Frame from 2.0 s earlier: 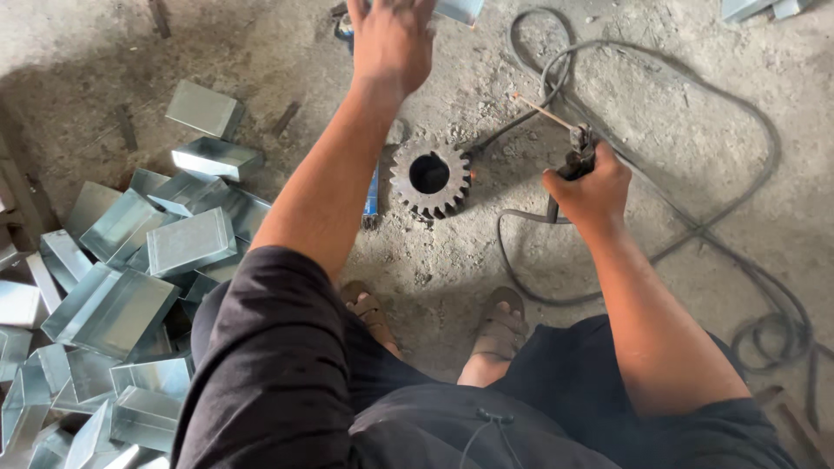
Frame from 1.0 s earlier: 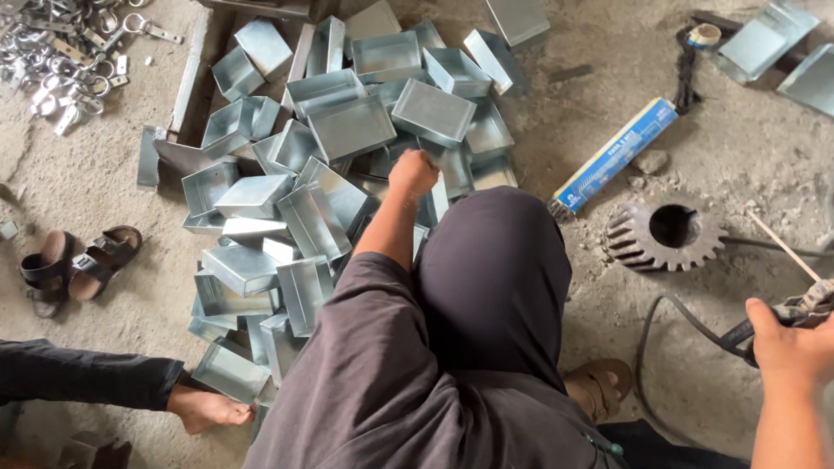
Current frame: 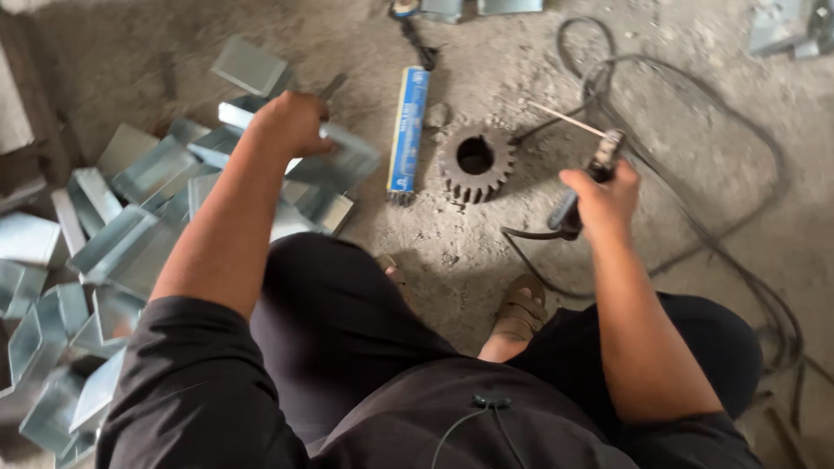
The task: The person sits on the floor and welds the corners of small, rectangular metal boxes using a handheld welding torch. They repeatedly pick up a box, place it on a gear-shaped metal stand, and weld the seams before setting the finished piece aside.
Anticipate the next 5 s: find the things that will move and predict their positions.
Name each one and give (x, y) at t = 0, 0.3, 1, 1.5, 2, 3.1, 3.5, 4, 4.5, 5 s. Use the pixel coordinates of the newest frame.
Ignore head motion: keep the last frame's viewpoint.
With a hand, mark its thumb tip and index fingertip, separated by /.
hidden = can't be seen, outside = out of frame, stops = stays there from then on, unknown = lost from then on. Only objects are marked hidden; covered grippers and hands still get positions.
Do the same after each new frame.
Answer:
welding electrode holder: (589, 180) (593, 174) (585, 165) (576, 165) (577, 165) (577, 168) (582, 166) (579, 170) (582, 167) (588, 164)
rectangular sheet metal box: (334, 156) (472, 125) (479, 129) (482, 120) (483, 118) (485, 124) (483, 122) (485, 123) (485, 124) (478, 136)
left hand: (331, 150)/(324, 120) (448, 134)/(435, 108) (459, 134)/(467, 118) (465, 128)/(468, 105) (468, 131)/(463, 105) (465, 131)/(461, 106) (467, 133)/(464, 104) (470, 134)/(468, 103) (471, 133)/(467, 104) (453, 114)/(461, 113)

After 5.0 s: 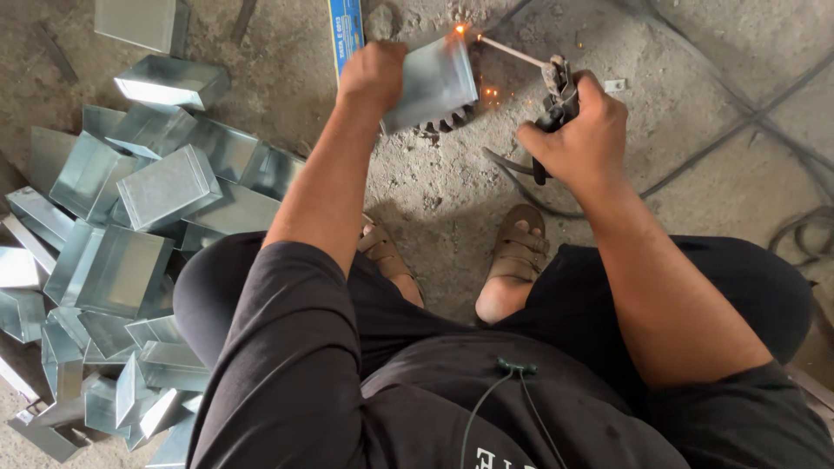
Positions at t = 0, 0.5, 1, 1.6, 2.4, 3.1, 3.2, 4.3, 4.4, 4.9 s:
welding electrode holder: (556, 109) (556, 111) (554, 110) (536, 116) (538, 114) (552, 106) (551, 108) (548, 108) (558, 108) (560, 106)
rectangular sheet metal box: (427, 83) (418, 89) (421, 90) (424, 69) (425, 65) (427, 70) stops
left hand: (389, 66)/(399, 60) (426, 130)/(428, 111) (397, 91)/(412, 86) (402, 57)/(406, 55) (392, 41)/(392, 42) (402, 58)/(410, 54) (404, 60)/(413, 55) (391, 48)/(401, 18) (402, 59)/(401, 15) (408, 59)/(414, 38)
right hand: (532, 119)/(562, 100) (533, 117)/(564, 103) (530, 122)/(562, 110) (512, 128)/(539, 103) (508, 133)/(539, 110) (526, 115)/(558, 89) (523, 118)/(556, 89) (517, 123)/(550, 98) (529, 111)/(558, 91) (533, 112)/(565, 85)

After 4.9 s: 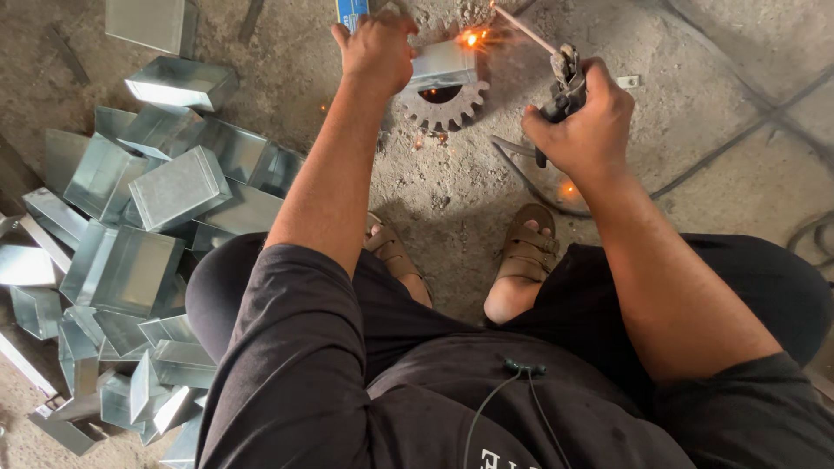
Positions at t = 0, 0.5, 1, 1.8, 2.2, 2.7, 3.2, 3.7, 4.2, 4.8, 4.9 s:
welding electrode holder: (563, 99) (576, 94) (556, 104) (547, 106) (544, 105) (547, 106) (563, 101) (566, 108) (557, 106) (551, 109) (551, 108)
rectangular sheet metal box: (434, 66) (436, 48) (427, 59) (435, 56) (437, 57) (440, 60) (427, 58) (421, 41) (431, 89) (436, 81) (437, 80)
left hand: (410, 55)/(415, 33) (430, 51)/(428, 51) (426, 56)/(431, 70) outside/(406, 4) outside outside (429, 95)/(419, 90) (430, 96)/(431, 80) (414, 75)/(422, 71) (425, 69)/(419, 63) (424, 68)/(420, 63)
right hand: (536, 105)/(568, 78) (547, 93)/(581, 87) (530, 113)/(562, 99) (526, 118)/(551, 97) (523, 120)/(551, 97) (526, 123)/(552, 100) (535, 111)/(563, 90) (540, 118)/(574, 107) (534, 116)/(563, 106) (530, 122)/(559, 102) (531, 122)/(560, 107)

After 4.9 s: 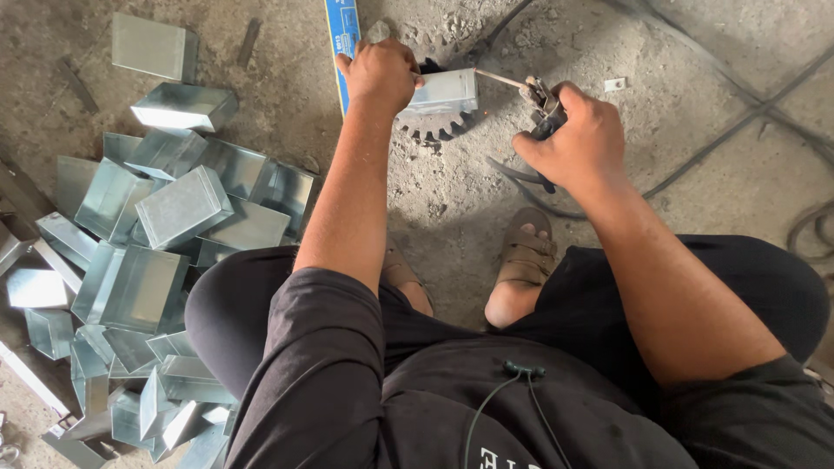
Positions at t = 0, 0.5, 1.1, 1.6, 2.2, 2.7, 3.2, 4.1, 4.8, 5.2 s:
welding electrode holder: (543, 116) (546, 117) (573, 100) (556, 109) (548, 118) (549, 116) (617, 96) (621, 81) (601, 106) (575, 110)
rectangular sheet metal box: (431, 92) (435, 93) (433, 89) (434, 92) (433, 94) (433, 92) (431, 97) outside outside outside
left hand: (419, 82)/(415, 77) (413, 79)/(410, 75) (402, 65)/(402, 59) (409, 72)/(417, 75) (402, 58)/(410, 54) (405, 59)/(408, 58) (402, 80)/(421, 64) outside (209, 183)/(191, 164) (254, 257)/(246, 259)
right hand: (524, 130)/(552, 115) (524, 130)/(555, 117) (552, 104)/(570, 78) (530, 126)/(564, 101) (526, 132)/(552, 109) (526, 135)/(550, 113) (602, 66)/(620, 63) (639, 44)/(622, 56) (611, 64)/(600, 85) (573, 74)/(567, 87)

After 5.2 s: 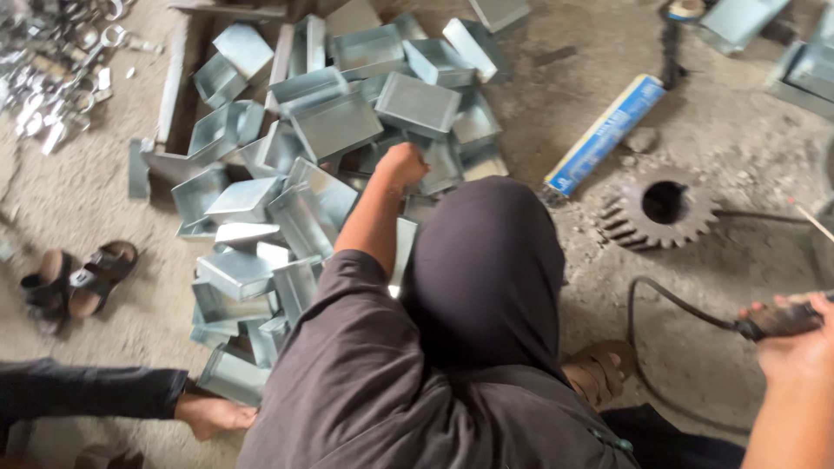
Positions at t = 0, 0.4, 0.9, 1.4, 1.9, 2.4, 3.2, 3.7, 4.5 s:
welding electrode holder: (786, 319) (776, 318) (783, 312) (791, 333) (795, 284) (819, 285) stops
rectangular sheet metal box: (418, 104) (418, 104) (419, 116) (598, 109) (695, 197) (718, 195) (723, 194) (724, 195) (717, 190)
left hand: (430, 168)/(420, 164) (426, 136)/(425, 138) (414, 137)/(408, 141) (574, 100)/(572, 100) (662, 188)/(693, 173) (691, 182)/(735, 163) (696, 186)/(719, 168) (697, 187)/(723, 169) (691, 172)/(707, 157)
right hand: (820, 296)/(796, 299) (793, 299)/(780, 299) (786, 301)/(801, 296) (792, 316)/(813, 321) (744, 281)/outside (761, 282)/outside (762, 291)/outside (756, 290)/outside (752, 291)/outside

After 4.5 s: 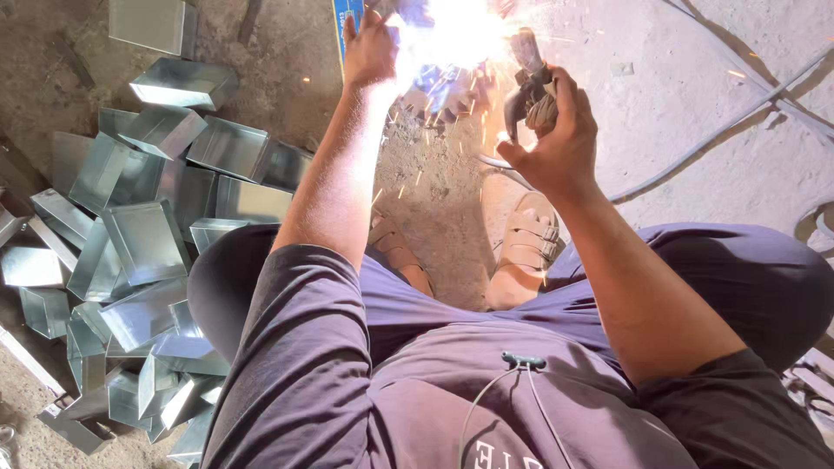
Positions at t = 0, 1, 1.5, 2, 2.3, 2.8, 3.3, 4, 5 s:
welding electrode holder: (530, 94) (545, 96) (548, 96) (542, 89) (542, 94) (541, 96) (533, 102) (534, 102) (558, 89)
rectangular sheet metal box: (434, 52) (429, 69) (435, 87) (427, 60) (420, 79) (425, 52) (424, 54) (425, 55) (416, 56)
left hand: (400, 60)/(398, 36) (412, 102)/(418, 92) (418, 68)/(411, 48) (401, 45)/(410, 39) (400, 63)/(403, 50) (407, 70)/(405, 44) (404, 81)/(398, 38) (402, 63)/(394, 37) (426, 69)/(430, 107)
right hand: (502, 136)/(553, 69) (512, 129)/(566, 67) (513, 129)/(570, 69) (503, 124)/(553, 64) (505, 127)/(556, 67) (506, 130)/(560, 69) (502, 134)/(546, 79) (509, 137)/(543, 84) (516, 115)/(567, 70)

